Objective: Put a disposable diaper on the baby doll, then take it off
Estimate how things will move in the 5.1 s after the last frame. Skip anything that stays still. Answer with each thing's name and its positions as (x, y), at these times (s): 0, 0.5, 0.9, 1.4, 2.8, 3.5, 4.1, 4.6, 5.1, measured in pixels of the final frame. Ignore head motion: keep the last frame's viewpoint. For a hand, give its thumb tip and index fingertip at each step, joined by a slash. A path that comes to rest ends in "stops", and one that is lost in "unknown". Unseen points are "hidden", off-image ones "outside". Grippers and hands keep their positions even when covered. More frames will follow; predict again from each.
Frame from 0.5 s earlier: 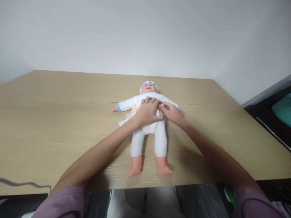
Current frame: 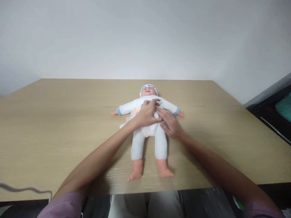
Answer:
white disposable diaper: (148, 127) (148, 121) (148, 122) (147, 127) (148, 123) (148, 120) stops
left hand: (162, 119)/(162, 101) (131, 119)/(127, 117) (130, 122)/(122, 125) (128, 120)/(121, 125) (140, 103)/(138, 105) (138, 105)/(135, 103) (147, 134)/(142, 134) (148, 131)/(138, 136) (146, 130)/(143, 132)
right hand: (161, 124)/(156, 110) (163, 122)/(156, 111) (159, 118)/(153, 114) (134, 115)/(137, 118) (143, 108)/(138, 102) (154, 104)/(147, 102) (158, 133)/(160, 134) (154, 133)/(156, 134) (154, 137)/(153, 131)

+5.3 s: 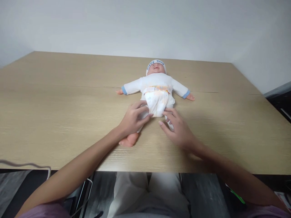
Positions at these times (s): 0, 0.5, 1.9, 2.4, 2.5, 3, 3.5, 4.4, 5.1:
left hand: (152, 115)/(149, 116) (152, 114)/(147, 114) (152, 112)/(142, 108) (152, 113)/(145, 107) (153, 114)/(148, 110) (149, 108)/(149, 109) (149, 106)/(147, 109) (136, 115)/(135, 108) (138, 91)/(137, 83)
right hand: (161, 123)/(159, 116) (158, 125)/(158, 117) (167, 112)/(171, 112) (165, 112)/(168, 114) (165, 113)/(167, 116) (165, 112)/(168, 115) (166, 112)/(168, 113) (181, 116)/(181, 109) (173, 89)/(173, 85)

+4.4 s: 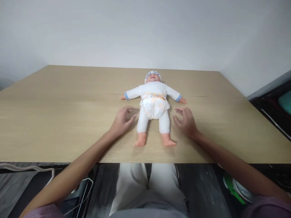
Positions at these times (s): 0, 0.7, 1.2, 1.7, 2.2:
baby doll in white outfit: (154, 101) (154, 101) (154, 101) (154, 104) (157, 123)
white disposable diaper: (154, 107) (154, 107) (154, 107) (154, 107) (160, 129)
left hand: (136, 115)/(135, 109) (138, 96)/(137, 89) (139, 96)/(137, 90) (139, 100)/(136, 93) (137, 118)/(134, 113)
right hand: (174, 116)/(174, 109) (168, 94)/(168, 90) (168, 93)/(168, 90) (169, 97)/(170, 93) (172, 113)/(172, 106)

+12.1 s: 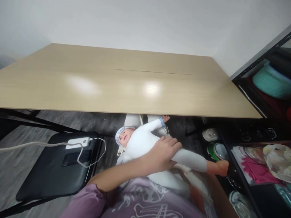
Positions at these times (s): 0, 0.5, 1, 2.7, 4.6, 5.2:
left hand: (176, 160)/(179, 151) (176, 168)/(179, 159) (176, 171)/(178, 162) (176, 173)/(178, 163) (176, 172)/(177, 161) (175, 170)/(177, 161)

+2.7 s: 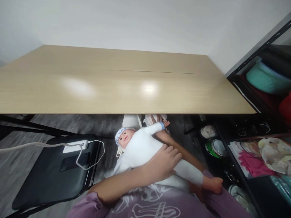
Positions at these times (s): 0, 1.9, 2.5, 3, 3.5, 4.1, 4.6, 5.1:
baby doll in white outfit: (148, 153) (147, 151) (147, 151) (148, 151) (146, 152) (154, 153) (154, 126) (154, 120)
left hand: (176, 171)/(177, 160) (175, 170)/(177, 159) (175, 168)/(176, 159) (173, 169)/(176, 159) (172, 167)/(173, 158) (126, 166)/(115, 174) (132, 115)/(131, 105) (131, 114)/(129, 105)

